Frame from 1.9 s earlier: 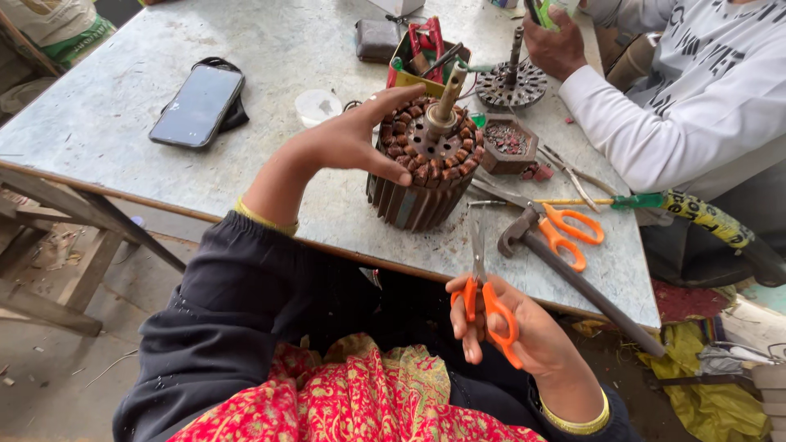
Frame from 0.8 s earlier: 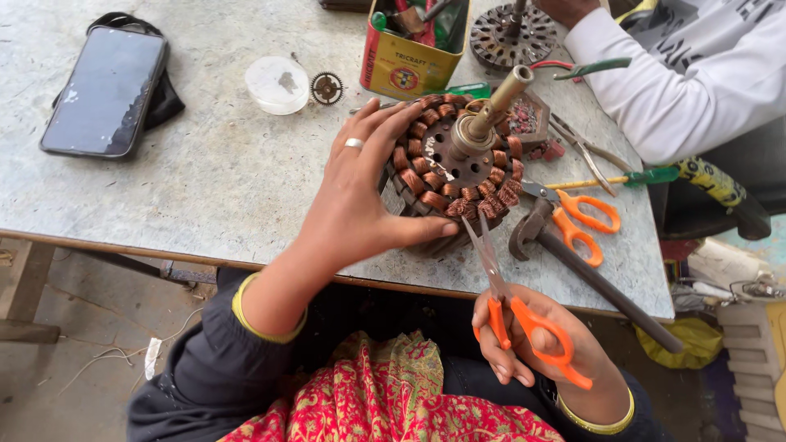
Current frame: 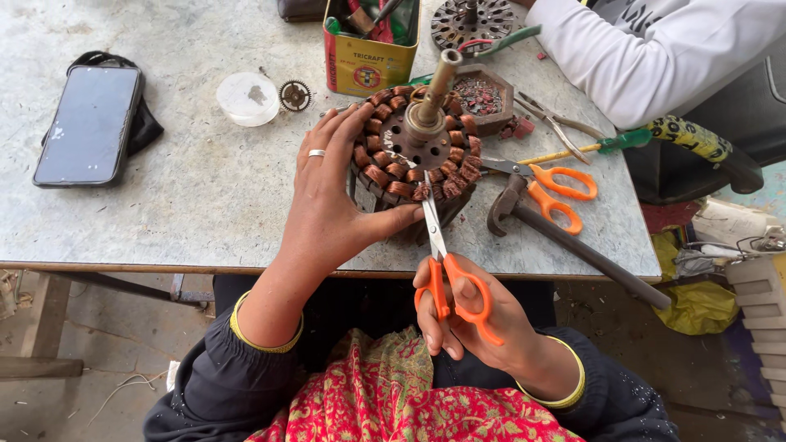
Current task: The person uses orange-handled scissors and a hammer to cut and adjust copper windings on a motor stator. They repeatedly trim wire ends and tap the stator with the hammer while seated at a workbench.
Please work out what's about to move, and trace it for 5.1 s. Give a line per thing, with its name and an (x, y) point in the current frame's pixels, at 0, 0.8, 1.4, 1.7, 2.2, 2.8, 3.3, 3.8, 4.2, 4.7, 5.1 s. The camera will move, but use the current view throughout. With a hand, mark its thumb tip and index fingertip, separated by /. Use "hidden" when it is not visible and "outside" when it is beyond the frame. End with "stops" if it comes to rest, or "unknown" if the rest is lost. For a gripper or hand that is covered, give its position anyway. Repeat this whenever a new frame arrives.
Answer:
orange-handled scissors: (446, 268) (498, 272) (489, 257) (498, 250) (491, 245) (476, 237) (476, 226) (472, 222) (463, 249) (504, 249) (480, 223)
copper-wound motor stator with shaft: (416, 142) (413, 139) (412, 138) (414, 137) (406, 136) (410, 134) (410, 134) (412, 136) (412, 139) (405, 125) (402, 127)
left hand: (417, 214)/(365, 105) (412, 213)/(364, 107) (412, 212)/(367, 103) (410, 210)/(369, 100) (404, 213)/(358, 101) (409, 205)/(370, 96) (410, 204)/(365, 86) (415, 206)/(368, 87) (408, 209)/(359, 85) (381, 209)/(357, 60) (396, 209)/(351, 68)
right hand: (469, 279)/(420, 286) (523, 297)/(479, 293) (493, 283)/(468, 277) (509, 273)/(485, 273) (520, 260)/(479, 277) (490, 253)/(461, 263) (491, 249)/(465, 254) (480, 244)/(456, 251) (459, 283)/(456, 270) (525, 279)/(488, 274) (491, 239)/(465, 254)

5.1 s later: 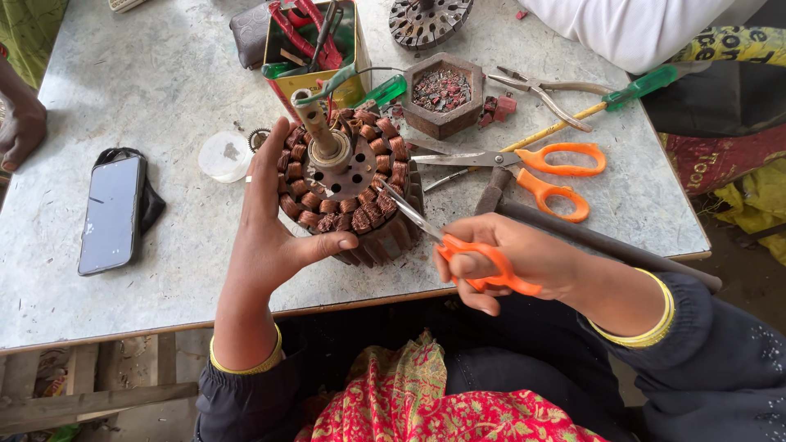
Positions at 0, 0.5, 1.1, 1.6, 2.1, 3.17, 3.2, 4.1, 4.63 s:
orange-handled scissors: (452, 244) (428, 252) (471, 258) (482, 255) (453, 229) (441, 222) (441, 223) (430, 254) (425, 261)
copper-wound motor stator with shaft: (341, 167) (340, 170) (336, 168) (334, 168) (331, 164) (324, 167) (323, 167) (325, 188) (326, 189)
left hand: (359, 249)/(277, 124) (356, 256)/(274, 128) (317, 251)/(286, 110) (319, 255)/(278, 117) (320, 258)/(274, 115) (320, 257)/(274, 112) (320, 258)/(273, 112) (322, 269)/(273, 125) (333, 279)/(265, 124)
right hand: (458, 267)/(450, 278) (427, 289)/(424, 276) (484, 295)/(469, 285) (490, 291)/(481, 279) (463, 259)/(454, 253) (439, 255)/(451, 255) (437, 257)/(452, 255) (440, 276)/(450, 298) (425, 311)/(432, 292)

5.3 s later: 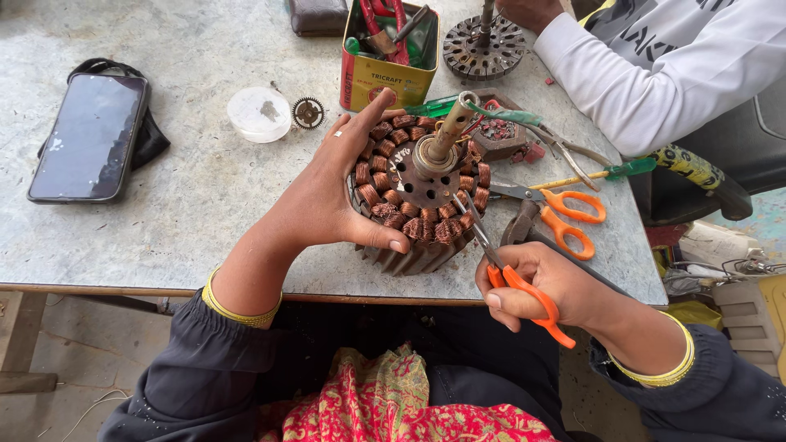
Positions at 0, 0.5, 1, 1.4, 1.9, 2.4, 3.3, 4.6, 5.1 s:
orange-handled scissors: (501, 270) (510, 271) (545, 321) (527, 322) (528, 391) (534, 388) (510, 297) (536, 260) (520, 260)
copper-wound motor stator with shaft: (422, 176) (434, 176) (435, 175) (443, 189) (443, 189) (443, 189) (429, 180) (441, 172) (437, 184)
left hand: (408, 255)/(388, 91) (417, 253)/(394, 91) (399, 262)/(374, 75) (453, 349)/(426, 290) (517, 423)/(546, 367) outside/(564, 356) (472, 167)/(458, 124) (474, 164)/(473, 131) (485, 168)/(456, 144)
right hand: (491, 303)/(494, 303) (556, 301)/(489, 309) (550, 374)/(505, 331) (489, 369)/(502, 295) (495, 403)/(553, 330) (512, 416)/(536, 335) (522, 334)/(495, 298) (577, 302)/(511, 298) (539, 308)/(491, 287)

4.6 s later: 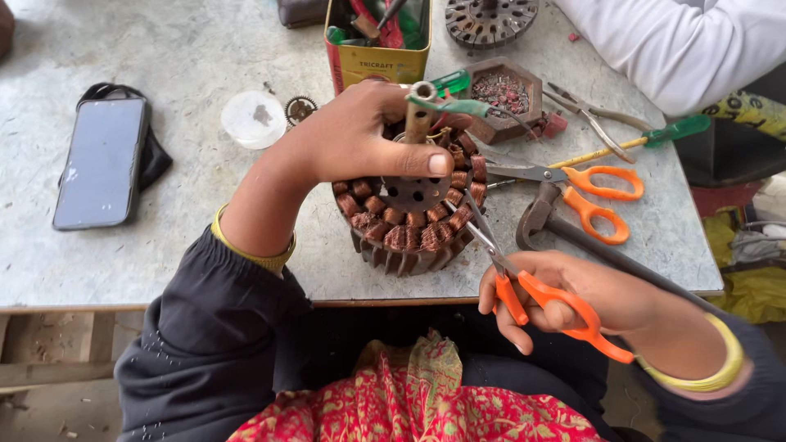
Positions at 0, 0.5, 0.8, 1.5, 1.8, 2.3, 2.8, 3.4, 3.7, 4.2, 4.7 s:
orange-handled scissors: (513, 274) (498, 273) (501, 277) (490, 281) (486, 278) (486, 282) (491, 270) (487, 267) (493, 269) (479, 268) (500, 294)
copper-wound motor stator with shaft: (411, 184) (407, 197) (407, 203) (394, 205) (387, 203) (391, 205) (393, 199) (392, 201) (390, 201) (392, 202) (396, 199)
left hand: (433, 180)/(442, 138) (445, 183)/(424, 154) (447, 191)/(405, 166) (431, 190)/(418, 162) (422, 178)/(435, 148) (427, 192)/(412, 164) (419, 189)/(406, 163) (420, 188)/(407, 167) (417, 187)/(417, 160) (421, 189)/(411, 161) (427, 189)/(418, 157)
right hand: (550, 324)/(493, 311) (513, 329)/(472, 300) (525, 325)/(492, 313) (491, 320)/(479, 316) (493, 328)/(471, 321) (478, 320)/(484, 316) (486, 319)/(478, 304) (479, 318)/(486, 304) (487, 308)/(490, 299) (477, 315)/(467, 310) (477, 328)/(485, 317)

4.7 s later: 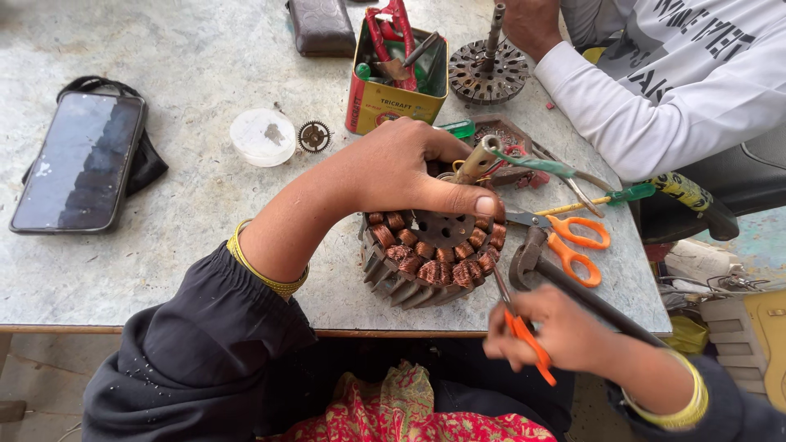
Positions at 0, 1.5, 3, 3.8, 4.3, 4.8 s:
orange-handled scissors: (516, 319) (557, 319) (508, 308) (559, 314) (560, 301) (549, 299)
copper-wound motor stator with shaft: (436, 221) (428, 221) (417, 226) stops
left hand: (487, 216)/(460, 183) (459, 222)/(486, 185) (455, 220)/(432, 193) (452, 224)/(451, 194) (452, 220)/(456, 187) (455, 222)/(440, 196)
right hand: (495, 351)/(499, 341) (586, 365)/(554, 359) (492, 333)/(496, 329) (578, 361)/(565, 356) (595, 362)/(544, 327) (566, 366)/(531, 320)

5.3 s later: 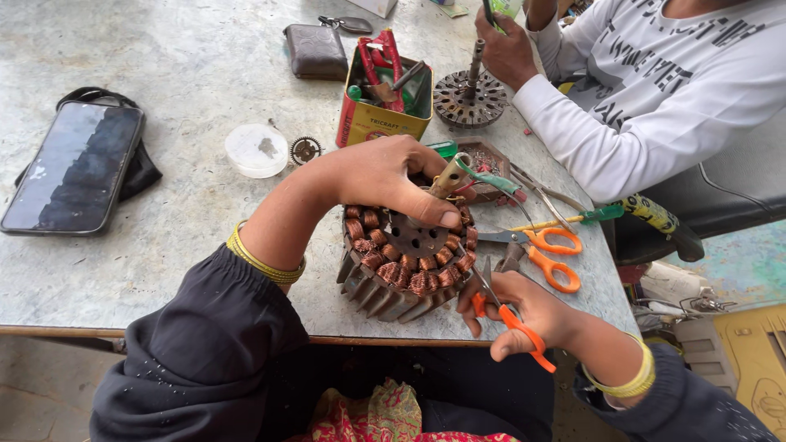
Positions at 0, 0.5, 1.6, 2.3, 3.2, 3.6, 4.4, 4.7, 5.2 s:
orange-handled scissors: (499, 308) (511, 299) (507, 298) (511, 296) (528, 297) (519, 297) (531, 291) (520, 284) (518, 282)
left hand: (447, 227)/(457, 197) (450, 225)/(440, 202) (452, 222)/(431, 204) (446, 208)/(454, 93) (558, 350)/(602, 321) (553, 349)/(598, 336) (558, 357)/(606, 335) (547, 352)/(598, 333) (544, 341)/(592, 319)
right hand: (503, 359)/(464, 312) (553, 335)/(489, 336) (499, 340)/(505, 331) (503, 337)/(506, 328) (505, 320)/(492, 316) (512, 327)/(490, 303) (524, 344)/(493, 291) (517, 321)/(495, 277) (507, 319)/(489, 287)

